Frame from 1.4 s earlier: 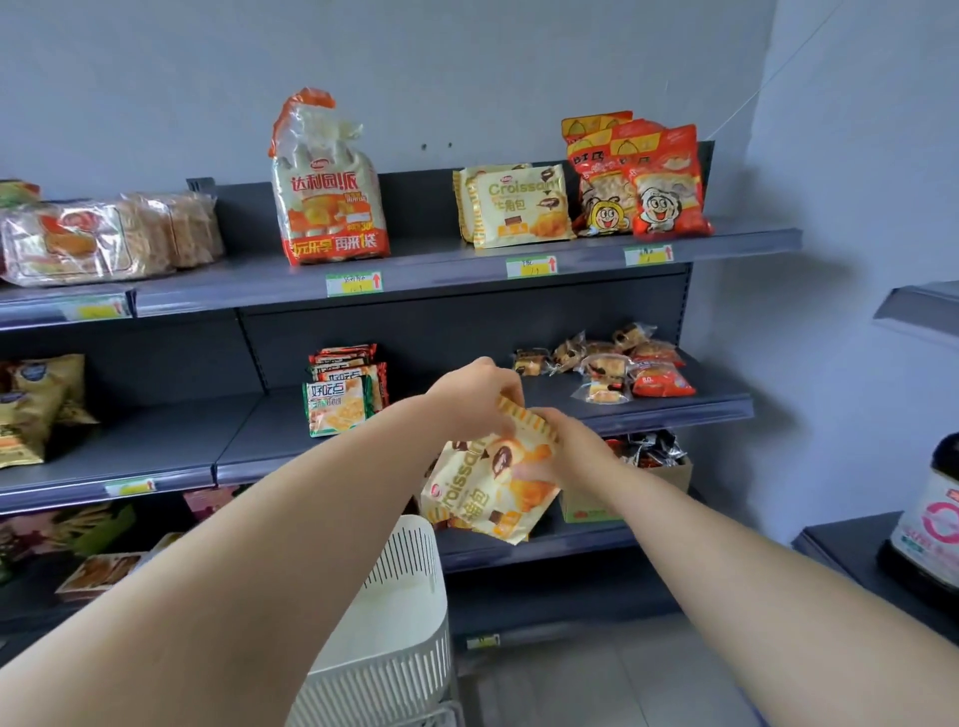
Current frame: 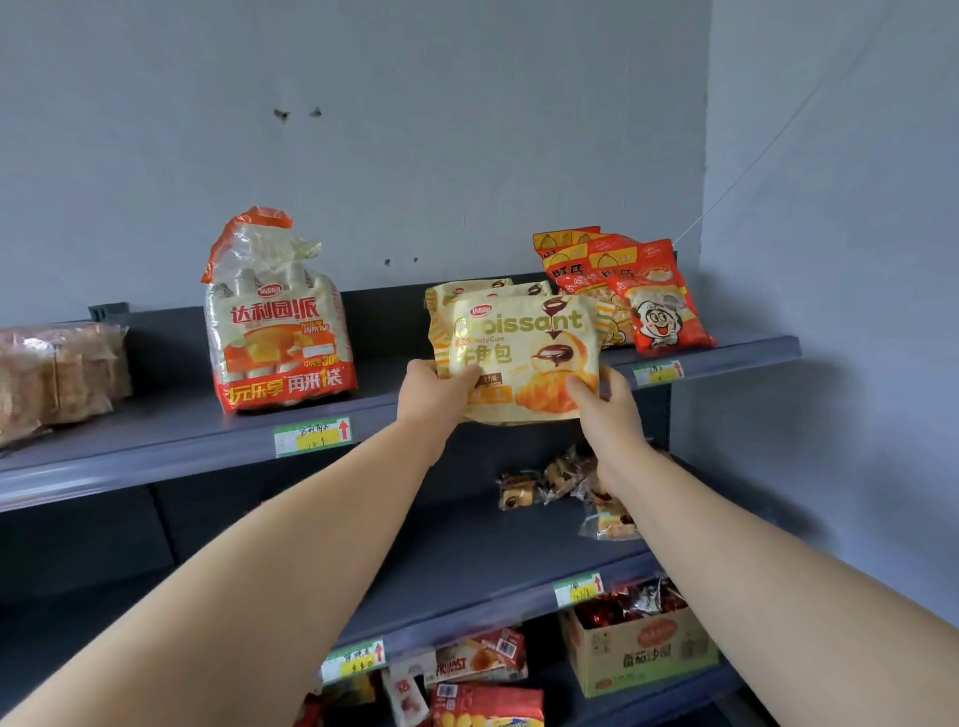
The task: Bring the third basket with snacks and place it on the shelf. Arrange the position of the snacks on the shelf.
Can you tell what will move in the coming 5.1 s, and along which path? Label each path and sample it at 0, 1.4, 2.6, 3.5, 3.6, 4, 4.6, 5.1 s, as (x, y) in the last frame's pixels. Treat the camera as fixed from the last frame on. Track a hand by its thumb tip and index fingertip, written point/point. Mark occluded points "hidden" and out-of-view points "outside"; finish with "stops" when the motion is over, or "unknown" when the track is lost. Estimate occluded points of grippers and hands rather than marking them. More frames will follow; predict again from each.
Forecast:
cream croissant bag: (523, 357) (493, 328) (489, 327) (496, 337) (496, 337) (496, 337) hidden hidden
left hand: (478, 362)/(452, 365) (467, 356)/(430, 347) (447, 353)/(442, 345) (418, 546)/(422, 548) (360, 597)/(367, 604) outside unknown
right hand: (571, 373)/(590, 363) (536, 350)/(543, 328) (509, 377)/(528, 349) (515, 574)/(490, 561) (487, 623)/(457, 607) outside unknown

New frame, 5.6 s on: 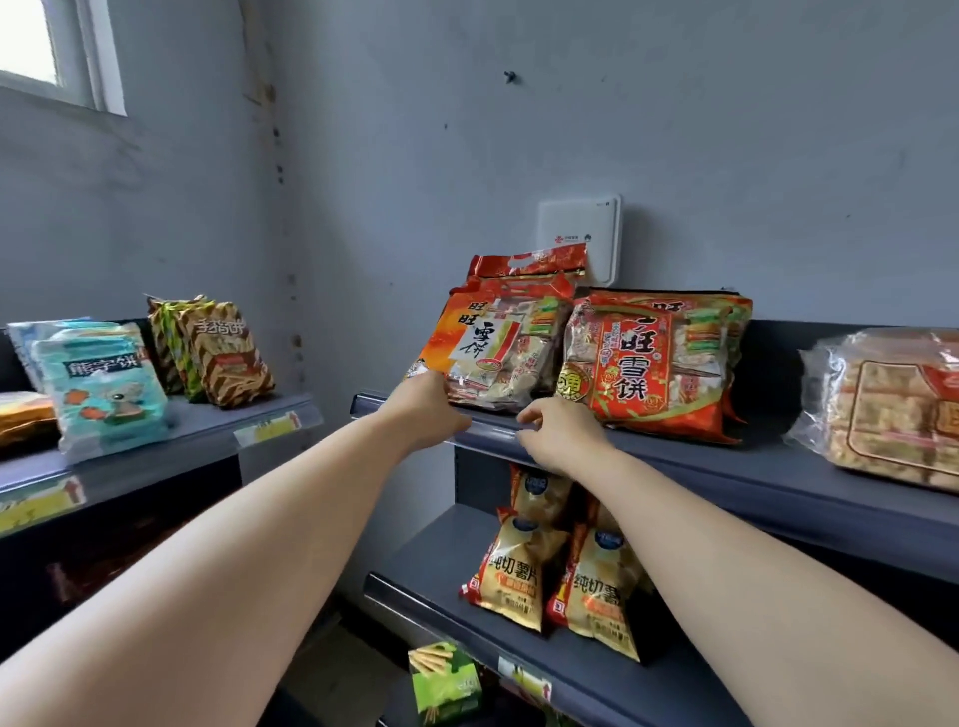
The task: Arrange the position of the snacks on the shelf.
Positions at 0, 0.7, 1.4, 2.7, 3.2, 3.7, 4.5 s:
red rice cracker bag: (650, 364) (650, 364) (650, 364) (650, 364) (642, 361) (649, 361) (621, 351)
left hand: (467, 421)/(450, 401) (442, 386)/(422, 368) (448, 377)/(431, 357) (493, 358)/(494, 344) (608, 407)/(573, 374) (611, 405)/(576, 367) (567, 393)/(545, 360)
right hand: (522, 425)/(517, 414) (490, 383)/(534, 353) (495, 379)/(502, 378) (518, 352)/(516, 352) (640, 409)/(732, 367) (653, 403)/(734, 371) (619, 404)/(702, 342)

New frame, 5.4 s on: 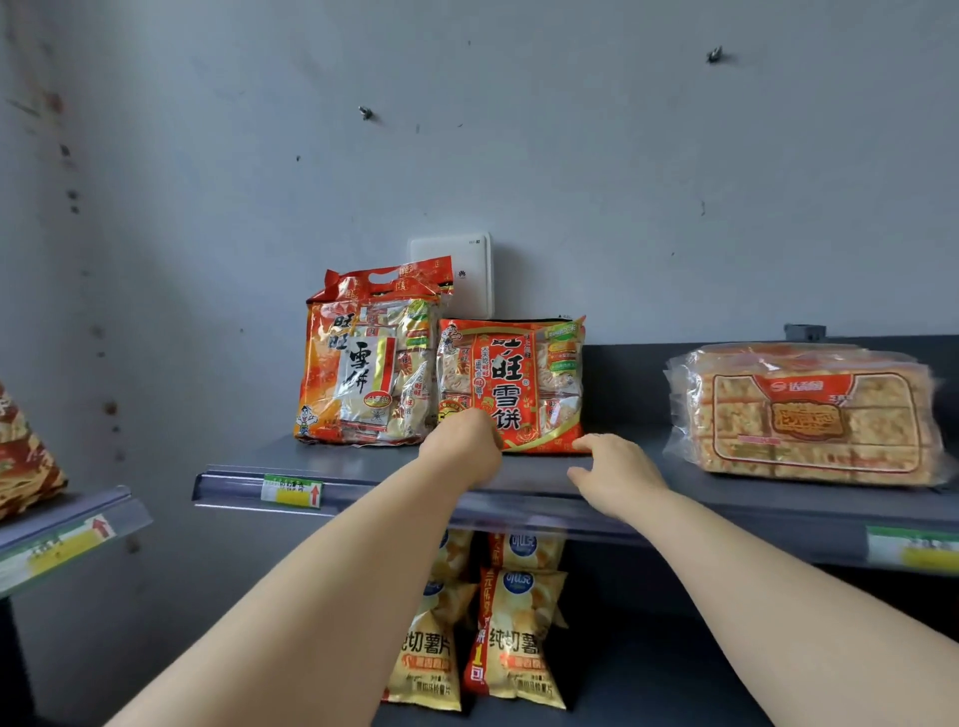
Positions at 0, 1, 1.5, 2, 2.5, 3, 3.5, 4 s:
clear pack of sachima pastries: (809, 418) (809, 418) (787, 418) (775, 420) (816, 423) (826, 430) (839, 432) (846, 432)
left hand: (483, 448)/(495, 449) (755, 477)/(738, 455) (756, 456)/(675, 400) (774, 478)/(690, 430) (838, 469)/(732, 422) (806, 345)/(789, 354) (784, 364)/(775, 363) (788, 343)/(769, 352)
right hand: (569, 463)/(573, 438) outside/(915, 499) outside (899, 471)/(941, 407) (920, 474)/outside (848, 463)/(850, 383) (880, 469)/(863, 382) (865, 455)/(859, 387)

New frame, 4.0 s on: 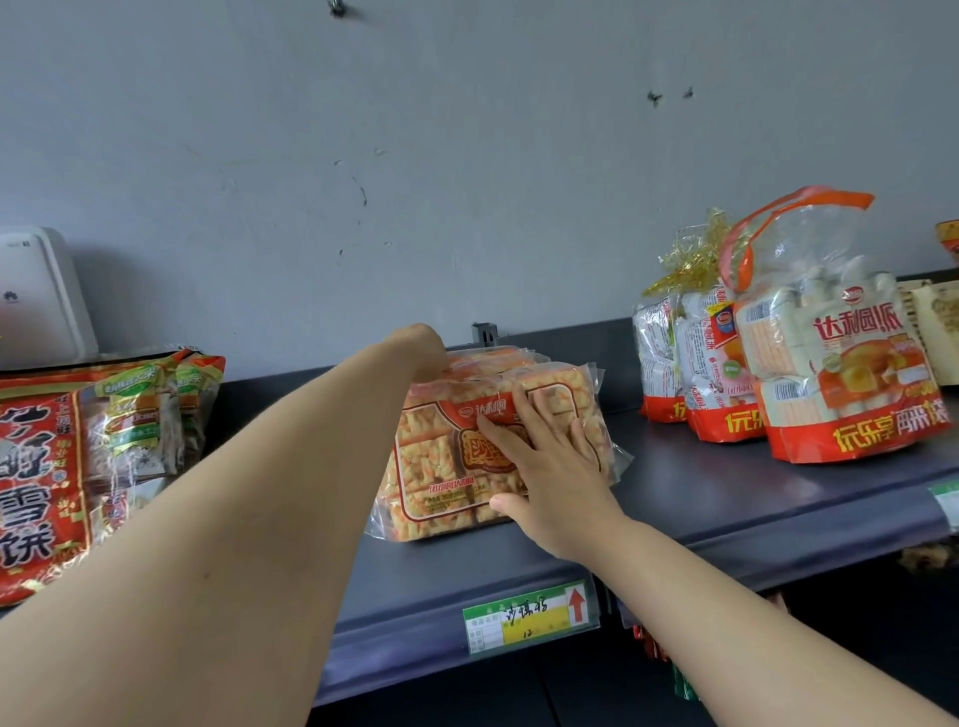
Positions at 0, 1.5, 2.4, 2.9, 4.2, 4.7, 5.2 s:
pie bag with orange top: (842, 354) (842, 354) (842, 354) (842, 354) (854, 351) (787, 358) (789, 356)
left hand: (439, 354)/(431, 363) (427, 490)/(412, 435) outside outside (865, 398)/(765, 387) (796, 427)/(708, 398) (846, 384)/(722, 376)
right hand: (489, 486)/(477, 406) (569, 487)/(544, 476) outside outside (958, 385)/(952, 345) (877, 417)/(865, 359) (856, 409)/(835, 351)

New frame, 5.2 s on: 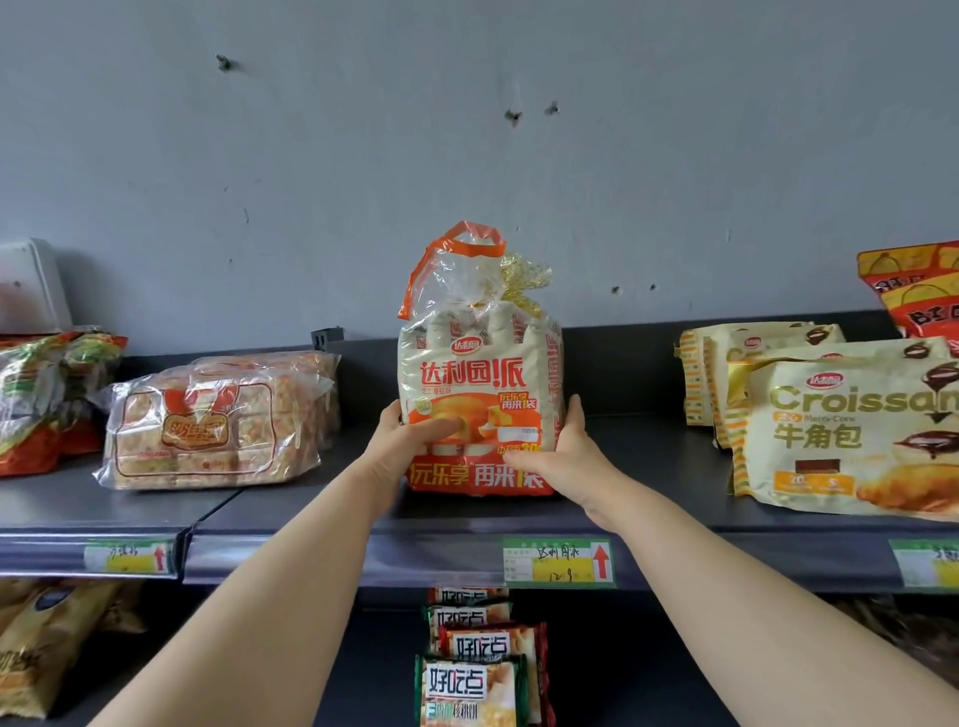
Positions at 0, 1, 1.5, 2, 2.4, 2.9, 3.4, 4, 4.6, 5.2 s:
left hand: (470, 424)/(434, 401) (387, 361)/(444, 389) (415, 365)/(384, 356) (443, 382)/(411, 338) (441, 402)/(431, 337) (407, 435)/(416, 350) (465, 416)/(480, 426) (673, 505)/(672, 494) (485, 449)/(431, 435) (478, 406)/(430, 403)
right hand: (497, 450)/(565, 391) (500, 445)/(524, 389) (523, 435)/(562, 349) (527, 439)/(532, 352) (531, 439)/(528, 350) (553, 456)/(567, 380) (614, 479)/(593, 445) (829, 534)/(766, 499) (654, 496)/(630, 444) (541, 432)/(562, 392)

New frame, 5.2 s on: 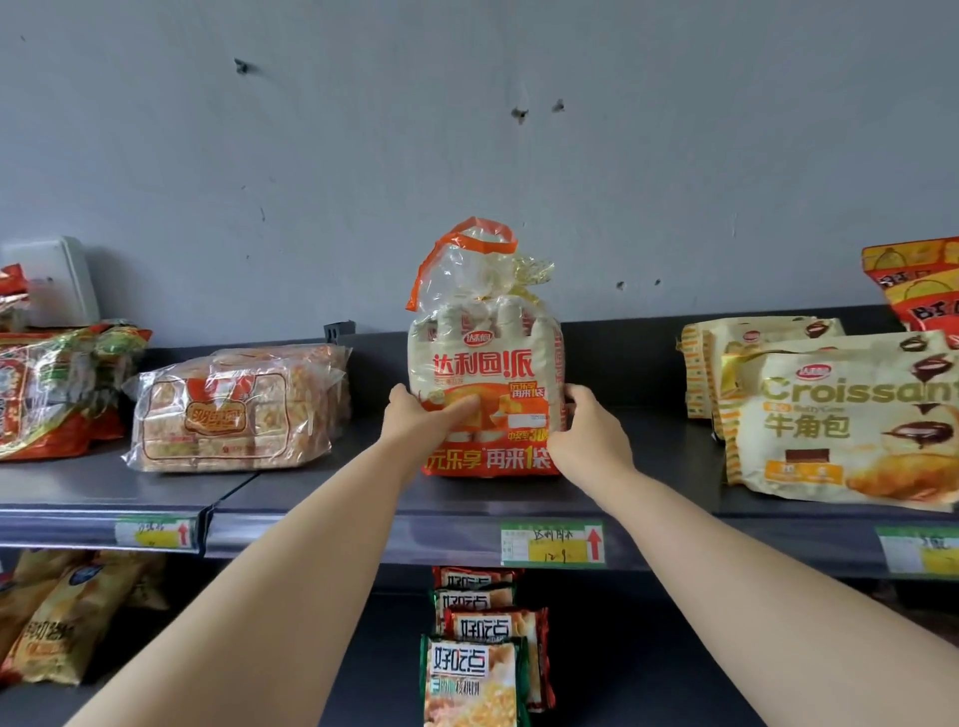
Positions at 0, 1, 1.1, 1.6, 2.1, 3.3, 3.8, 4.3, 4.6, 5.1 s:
pie bag with orange top: (484, 378) (384, 365) (393, 366) (482, 371) (541, 347) stops
pink pie bag with gold top: (551, 352) (515, 355) (535, 334) (611, 280) (485, 388) (482, 386) stops
left hand: (480, 396)/(435, 394) (369, 359)/(326, 377) (378, 362)/(334, 378) (465, 396)/(422, 397) (400, 348)/(433, 380) (442, 413)/(396, 352) (674, 400)/(647, 367) (858, 406)/(774, 401) (819, 287)/(731, 287) (783, 347)/(758, 345)
right hand: (539, 421)/(561, 384) (547, 384)/(577, 380) (575, 365)/(610, 358) (663, 322)/(686, 326) (538, 402)/(565, 404) (531, 421)/(555, 375) (774, 428)/(773, 382) (950, 422)/outside (891, 423)/(904, 350) (888, 454)/(903, 378)

